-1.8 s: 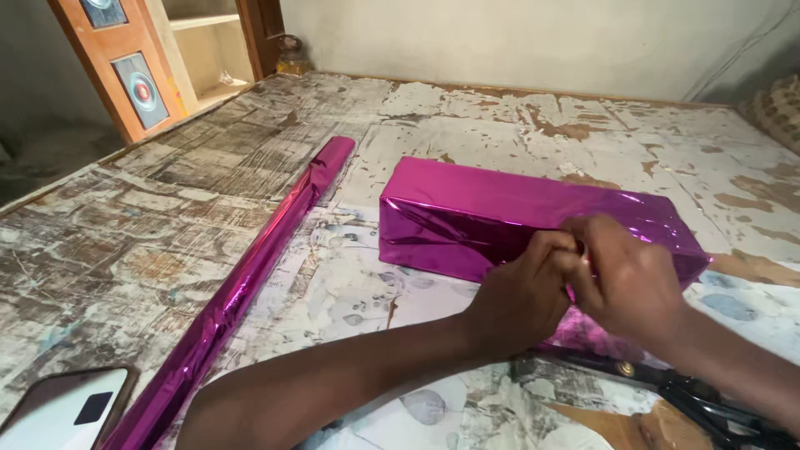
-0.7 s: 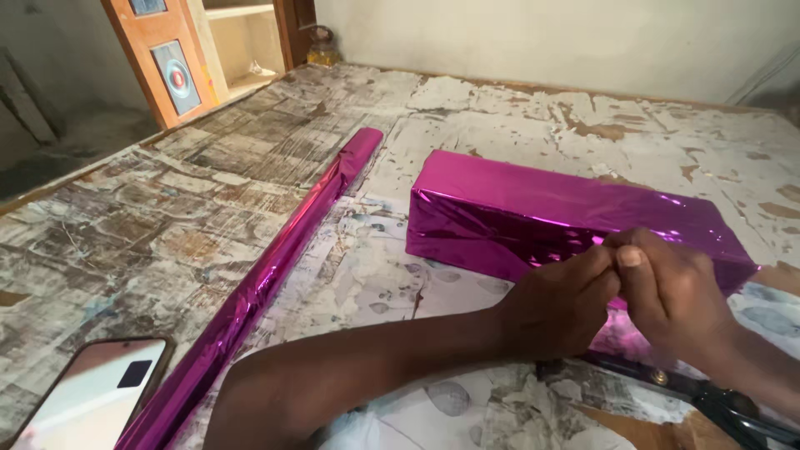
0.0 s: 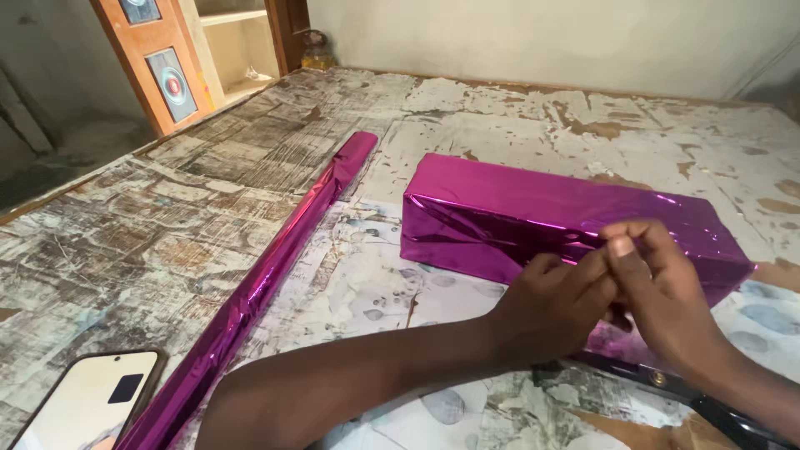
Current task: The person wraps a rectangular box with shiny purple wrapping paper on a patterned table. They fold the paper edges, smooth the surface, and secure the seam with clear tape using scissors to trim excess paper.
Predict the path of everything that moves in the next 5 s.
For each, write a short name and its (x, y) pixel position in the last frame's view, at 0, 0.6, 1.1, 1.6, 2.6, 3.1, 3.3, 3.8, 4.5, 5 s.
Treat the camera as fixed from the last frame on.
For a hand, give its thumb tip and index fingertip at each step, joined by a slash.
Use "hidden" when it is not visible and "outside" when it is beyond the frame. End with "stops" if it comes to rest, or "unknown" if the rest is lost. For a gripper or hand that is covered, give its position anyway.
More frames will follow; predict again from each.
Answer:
small tape roll with red and white core: hidden hidden (639, 298) (621, 299) (618, 294) (628, 266) (612, 300) (592, 253) (614, 230) (624, 242)
left hand: (606, 314)/(612, 288) (606, 304)/(610, 290) (614, 315)/(622, 295) (596, 324)/(613, 292) (597, 305)/(615, 284) (592, 309)/(606, 284) (594, 323)/(607, 301) (583, 288)/(593, 270) (608, 253)/(604, 257) (612, 272)/(609, 253)
right hand: (623, 245)/(606, 240) (641, 246)/(611, 267) (608, 231)/(605, 288) (607, 232)/(590, 289) (628, 254)/(601, 266) (617, 262)/(597, 260) (632, 268)/(597, 279) (600, 266)/(582, 250) (633, 249)/(617, 233) (646, 245)/(616, 238)

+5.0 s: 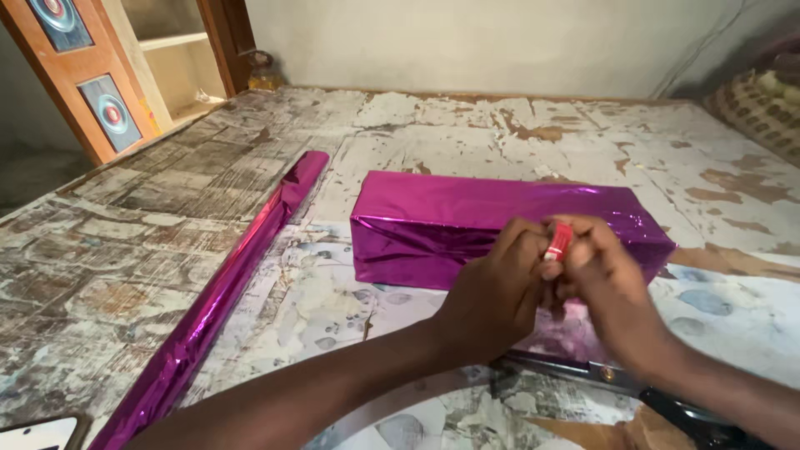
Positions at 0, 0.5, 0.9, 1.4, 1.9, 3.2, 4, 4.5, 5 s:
small tape roll with red and white core: (559, 243) (557, 249) (563, 260) (570, 275) (575, 266) (550, 289) (551, 272) (583, 319) (575, 320)
left hand: (548, 273)/(544, 254) (549, 286)/(548, 266) (557, 310)/(568, 292) (557, 308)/(559, 284) (544, 310)/(554, 269) (533, 315)/(542, 276) (540, 314)/(542, 266) (568, 381)/(577, 302) (564, 350)/(569, 299)
right hand: (579, 243)/(553, 238) (553, 270)/(551, 232) (557, 267)/(537, 247) (592, 240)/(551, 249) (562, 274)/(546, 253) (552, 253)/(544, 267) (512, 270)/(519, 231) outside outside

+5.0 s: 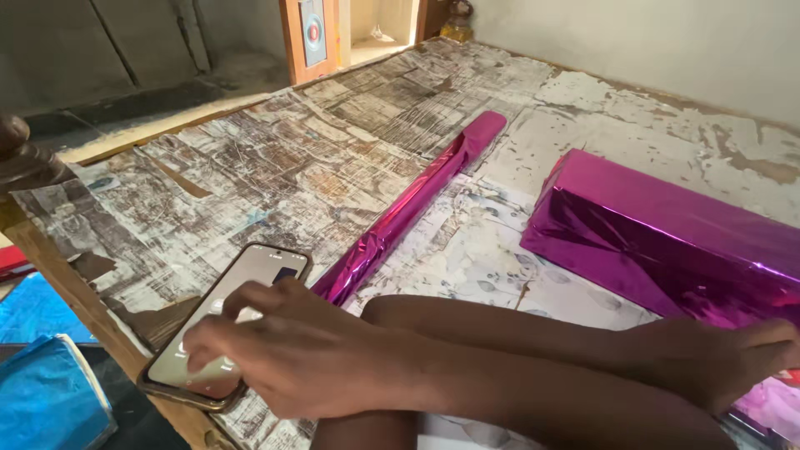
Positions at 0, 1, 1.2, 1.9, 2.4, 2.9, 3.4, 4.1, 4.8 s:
small tape roll with red and white core: (791, 376) outside (771, 309) (772, 259) (779, 277) (746, 308) (750, 311) (754, 314) (758, 317)
left hand: (761, 401)/(792, 352) (721, 355)/(738, 347) (708, 341)/(727, 342) (754, 276)/(780, 258) (747, 303)/(775, 288) (724, 325)/(757, 302) (733, 328)/(758, 310) (739, 322)/(754, 316) (748, 322)/(769, 325)
right hand: (257, 366)/(197, 347) (306, 330)/(253, 304) (515, 306)/(472, 271) (778, 286)/(797, 259) (766, 295)/(776, 268) (763, 302)/(744, 277) (756, 315)/(719, 294) (788, 306)/(729, 290) (790, 307)/(730, 327)

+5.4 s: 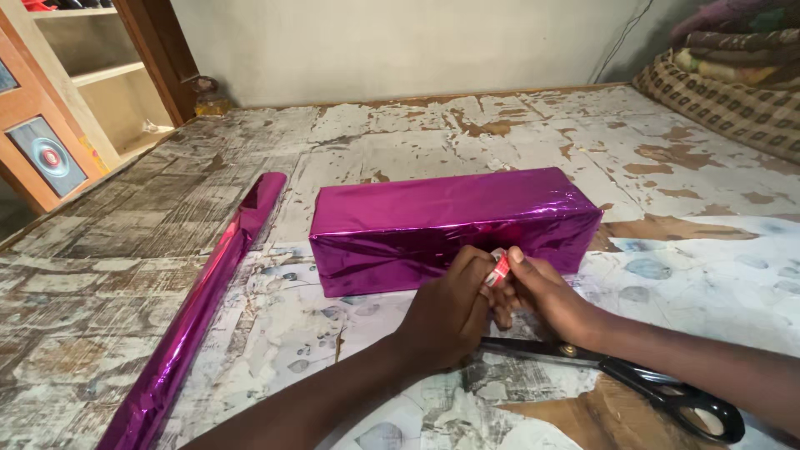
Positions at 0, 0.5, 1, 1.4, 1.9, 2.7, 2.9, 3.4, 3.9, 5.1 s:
left hand: (485, 291)/(497, 280) (485, 301)/(501, 280) (485, 297)/(495, 277) (478, 294)/(486, 272) (479, 307)/(499, 274) (482, 298)/(489, 275) (484, 297)/(490, 279) (483, 305)/(496, 280) (483, 295)/(490, 279) (478, 304)/(487, 282)
right hand: (515, 247)/(503, 291) (515, 251)/(518, 302) (510, 257)/(502, 290) (521, 252)/(504, 287) (516, 260)/(526, 308) (506, 267)/(495, 281) (500, 262)/(492, 290) (512, 253)/(526, 306) (500, 263)/(496, 286) (508, 258)/(506, 302)

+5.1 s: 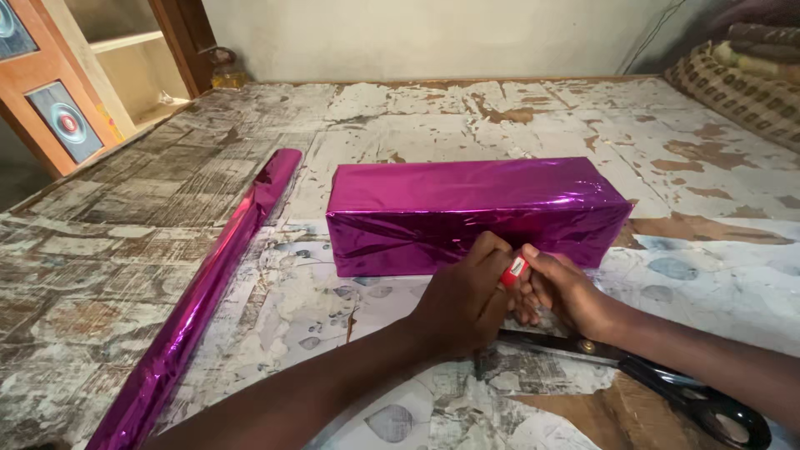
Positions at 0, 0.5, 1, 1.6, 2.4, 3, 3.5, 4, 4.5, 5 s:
small tape roll with red and white core: (515, 270) (515, 263) (519, 260) (517, 269) (523, 240) (515, 240) (515, 238) (517, 236) (518, 246) (514, 247)
left hand: (501, 290)/(510, 269) (493, 287)/(505, 258) (507, 283)/(511, 261) (508, 285)/(513, 254) (510, 269)/(501, 251) (505, 260)/(493, 238) (502, 263)/(493, 256) (499, 260)/(491, 245) (499, 271)/(491, 258) (496, 284)/(498, 261)
right hand: (531, 246)/(526, 291) (543, 240)/(528, 288) (514, 267)/(505, 254) (533, 254)/(516, 267) (525, 270)/(531, 228) (530, 263)/(536, 250) (521, 265)/(514, 249) (522, 265)/(518, 251) (524, 270)/(518, 255) (523, 272)/(517, 258)

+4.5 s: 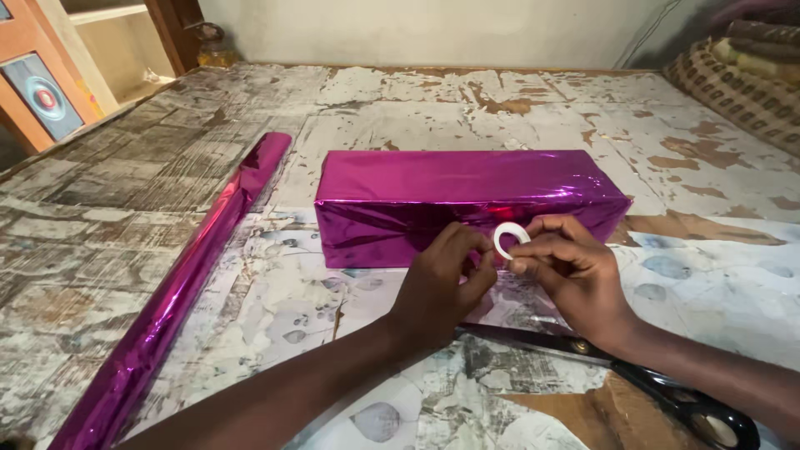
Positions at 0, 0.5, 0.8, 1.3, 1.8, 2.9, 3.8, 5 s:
small tape roll with red and white core: (511, 241) (508, 242) (508, 246) (511, 240) (504, 243) (487, 293) (460, 292) (462, 289)
left hand: (492, 267)/(484, 254) (488, 280)/(491, 257) (487, 273)/(491, 253) (497, 268)/(492, 256) (482, 256)/(473, 248) (475, 267)/(459, 262) (463, 262)/(446, 253) (460, 259)/(442, 249)
right hand: (517, 267)/(511, 251) (516, 268)/(510, 253) (517, 270)/(511, 255) (518, 266)/(513, 251) (517, 268)/(511, 255) (497, 316)/(487, 301) (590, 355)/(586, 335) (702, 418)/(658, 378)

